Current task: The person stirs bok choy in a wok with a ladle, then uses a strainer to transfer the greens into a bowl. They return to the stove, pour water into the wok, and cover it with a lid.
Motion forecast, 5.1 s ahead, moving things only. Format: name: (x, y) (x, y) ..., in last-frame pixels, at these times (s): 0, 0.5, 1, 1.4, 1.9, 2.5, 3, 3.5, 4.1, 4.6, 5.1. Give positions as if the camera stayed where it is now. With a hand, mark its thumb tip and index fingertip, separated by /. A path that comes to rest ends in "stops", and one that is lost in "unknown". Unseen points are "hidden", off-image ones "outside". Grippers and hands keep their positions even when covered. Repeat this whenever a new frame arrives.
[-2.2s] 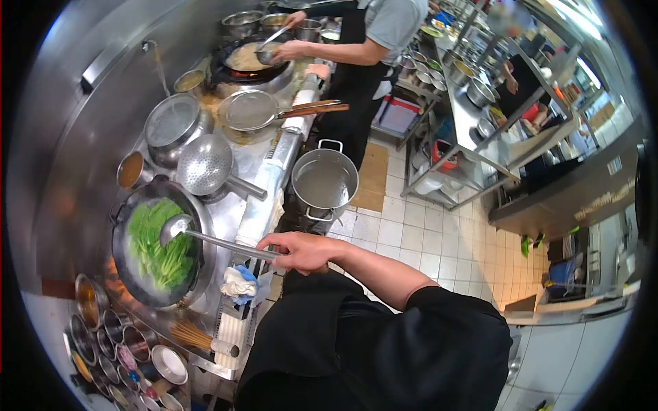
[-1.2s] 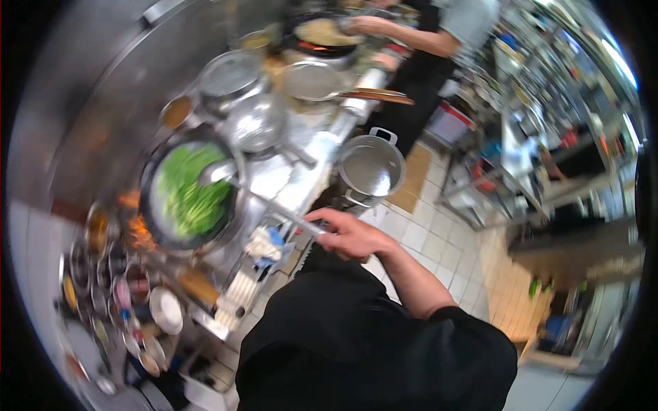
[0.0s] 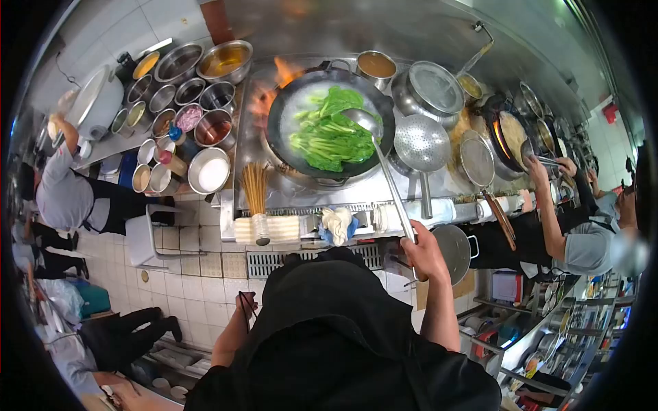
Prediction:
long steel ladle with wooden grip: (391, 183) (356, 153) (379, 139) (406, 165) (387, 185) (383, 175) (363, 184) (392, 162) (376, 151) (385, 144) (406, 165)
left hand: (256, 291)/(254, 293) (260, 294)/(263, 300) (262, 303)/(263, 304) (262, 303)/(262, 303) (260, 297)/(259, 297) (264, 304)/(266, 307) (264, 304)/(263, 299) (259, 299)/(262, 302) (259, 295)/(259, 296) (262, 303)/(265, 305) (260, 299)/(261, 299)
right hand: (404, 239)/(404, 221) (379, 188)/(379, 175) (389, 177)/(391, 163) (423, 216)/(423, 199) (405, 226)/(406, 211) (414, 229)/(414, 213) (389, 231)/(388, 217) (407, 212)/(410, 196) (383, 176)/(383, 172) (386, 170)/(388, 167) (411, 203)/(411, 193)

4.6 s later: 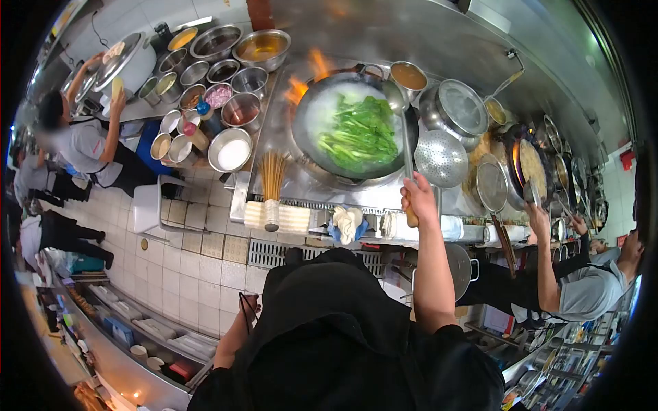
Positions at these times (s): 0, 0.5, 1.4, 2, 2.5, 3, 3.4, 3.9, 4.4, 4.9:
long steel ladle with wooden grip: (407, 151) (424, 174) (426, 195) (424, 194) (420, 196) (419, 199) (416, 200) (411, 196) (417, 190) (434, 198)
left hand: (257, 289)/(260, 292) (256, 284)/(258, 285) (254, 276)/(255, 280) (249, 277)/(254, 280) (246, 279)/(254, 284) (247, 282)/(253, 286) (252, 285)/(255, 288) (240, 281)/(240, 280) (219, 219)/(211, 209) (339, 212)/(338, 198)
right hand: (404, 177)/(406, 174) (423, 211)/(425, 203) (425, 238)/(428, 227) (422, 237)/(425, 226) (419, 240)/(422, 228) (417, 242)/(420, 231) (415, 242)/(418, 231) (414, 239)/(416, 226) (419, 232)/(422, 219) (434, 239)/(437, 227)

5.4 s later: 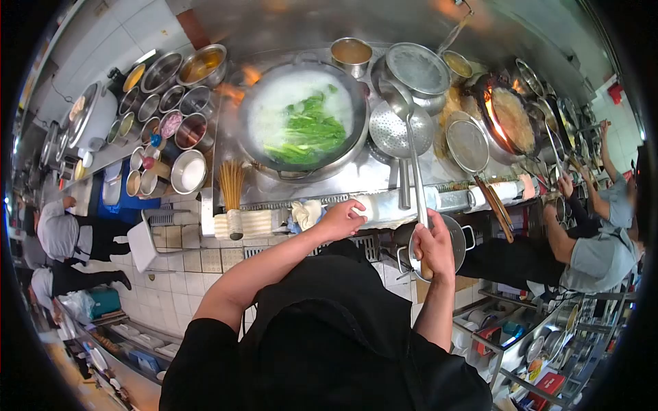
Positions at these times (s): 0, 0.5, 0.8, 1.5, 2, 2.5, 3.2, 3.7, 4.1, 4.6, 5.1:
long steel ladle with wooden grip: (416, 174) (435, 178) (439, 173) (435, 166) (455, 170) (438, 99) (451, 114) (475, 117) (457, 142) (426, 160) (367, 176)
perforated steel strainer: (400, 130) (400, 130) (400, 130) (400, 130) (403, 129) (406, 118) (402, 111) (396, 83) (385, 50) (291, 50) (211, 110)
left hand: (365, 217)/(364, 210) (370, 215)/(368, 208) (366, 212)/(363, 207) (395, 197)/(388, 196) (413, 185)/(399, 188) (400, 174)/(398, 172) (397, 154)/(396, 157) (386, 152)/(370, 140) (361, 132)/(349, 116) (287, 158)/(274, 146) (231, 206)/(223, 201)
right hand: (417, 223)/(419, 209) (433, 221)/(434, 209) (437, 213)/(439, 203) (434, 206)/(435, 196) (450, 213)/(450, 206) (443, 100)/(438, 102) (463, 133)/(451, 128) (473, 157)/(472, 146) (449, 187)/(455, 175) (425, 210)/(427, 198) (407, 229)/(410, 206)

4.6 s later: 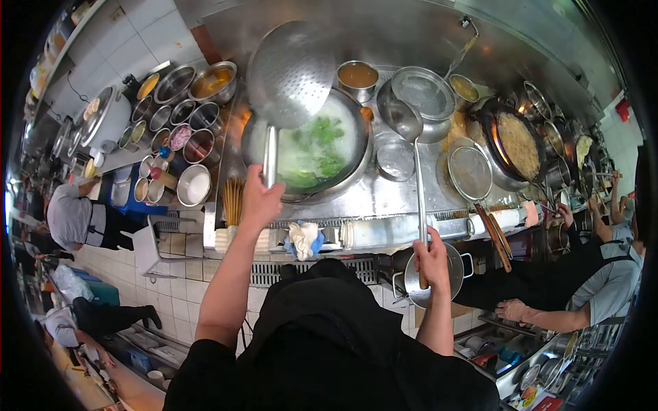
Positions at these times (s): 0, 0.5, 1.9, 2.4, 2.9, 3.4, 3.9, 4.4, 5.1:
long steel ladle with wooden grip: (421, 189) (358, 205) (392, 191) (378, 150) (358, 152) (356, 164) (342, 190) (307, 189) (336, 155)
perforated steel strainer: (292, 76) (207, 135) (162, 169) (211, 131) (285, 92) (296, 110) (277, 151) (261, 154) (263, 152)
green bok choy: (311, 154) (306, 159) (304, 141) (304, 141) (302, 139) (299, 141) (289, 150) (278, 147) (279, 146)
left hand: (282, 183)/(270, 170) (228, 225)/(221, 219) (189, 249)/(186, 240) (213, 224)/(202, 209) (245, 143)/(243, 131) (245, 130)/(250, 122) (232, 181)/(229, 169) (276, 202)/(275, 205) (280, 198)/(276, 202)
right hand: (416, 240)/(420, 227) (393, 259)/(398, 236) (383, 226)/(394, 214) (390, 186)/(395, 173) (367, 171)/(371, 161) (362, 183)/(367, 177) (349, 207)/(351, 207) (318, 197)/(313, 202) (346, 183)/(350, 177)

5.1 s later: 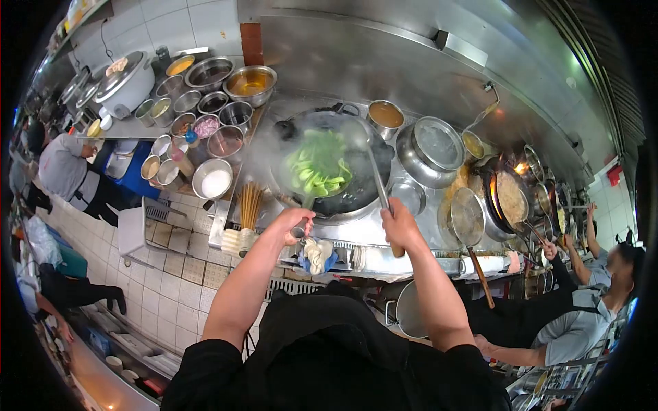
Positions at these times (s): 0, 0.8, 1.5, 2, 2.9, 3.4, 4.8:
long steel ladle with wooden grip: (378, 183) (367, 178) (394, 190) (414, 196) (466, 199) (459, 176) (460, 174)
perforated steel strainer: (317, 164) (320, 163) (331, 161) (324, 131) (362, 128) (425, 186) (417, 187)
green bok choy: (318, 163) (321, 163) (327, 160) (323, 130) (363, 127) (425, 183) (418, 185)
left hand: (313, 211)/(309, 214) (328, 199)/(322, 200) (322, 216)/(317, 214) (312, 185)/(308, 182) (352, 191)/(349, 184) (419, 234)/(415, 230) (407, 234)/(401, 239)
right hand: (384, 209)/(385, 204) (380, 200)/(382, 188) (406, 234)/(411, 215) (415, 241)/(420, 224) (467, 222)/(466, 215) (463, 178)/(460, 182) (457, 191)/(458, 187)

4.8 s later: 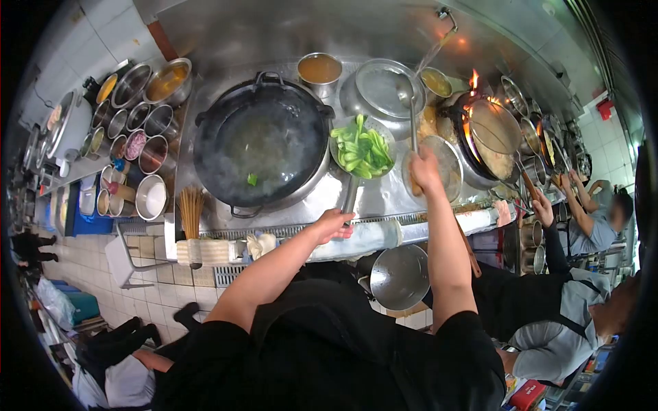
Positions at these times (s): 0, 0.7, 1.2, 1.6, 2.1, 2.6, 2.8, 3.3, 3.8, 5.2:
long steel ladle with wooden grip: (413, 127) (419, 155) (433, 179) (426, 138) (405, 124) (412, 156) (416, 169) (424, 189) (407, 182) (421, 187)
perforated steel strainer: (362, 150) (362, 149) (362, 149) (362, 149) (362, 149) (364, 150) (364, 150) (367, 157) (365, 150) (361, 134)
left hand: (355, 212)/(351, 216) (317, 229)/(318, 232) (308, 233)/(312, 236) (329, 224)/(330, 227) (321, 223)/(322, 227) (348, 205)/(347, 212) (354, 198)/(356, 207) (358, 223)/(351, 223) (347, 232)/(340, 225) (347, 224)/(340, 222)
right hand: (411, 150)/(414, 143) (439, 173)/(423, 166) (433, 213)/(436, 200) (426, 167)/(431, 157) (420, 135)/(411, 134) (432, 173)/(422, 170) (439, 192)/(430, 187) (430, 234)/(433, 218) (408, 213)/(405, 203) (413, 244)/(425, 226)

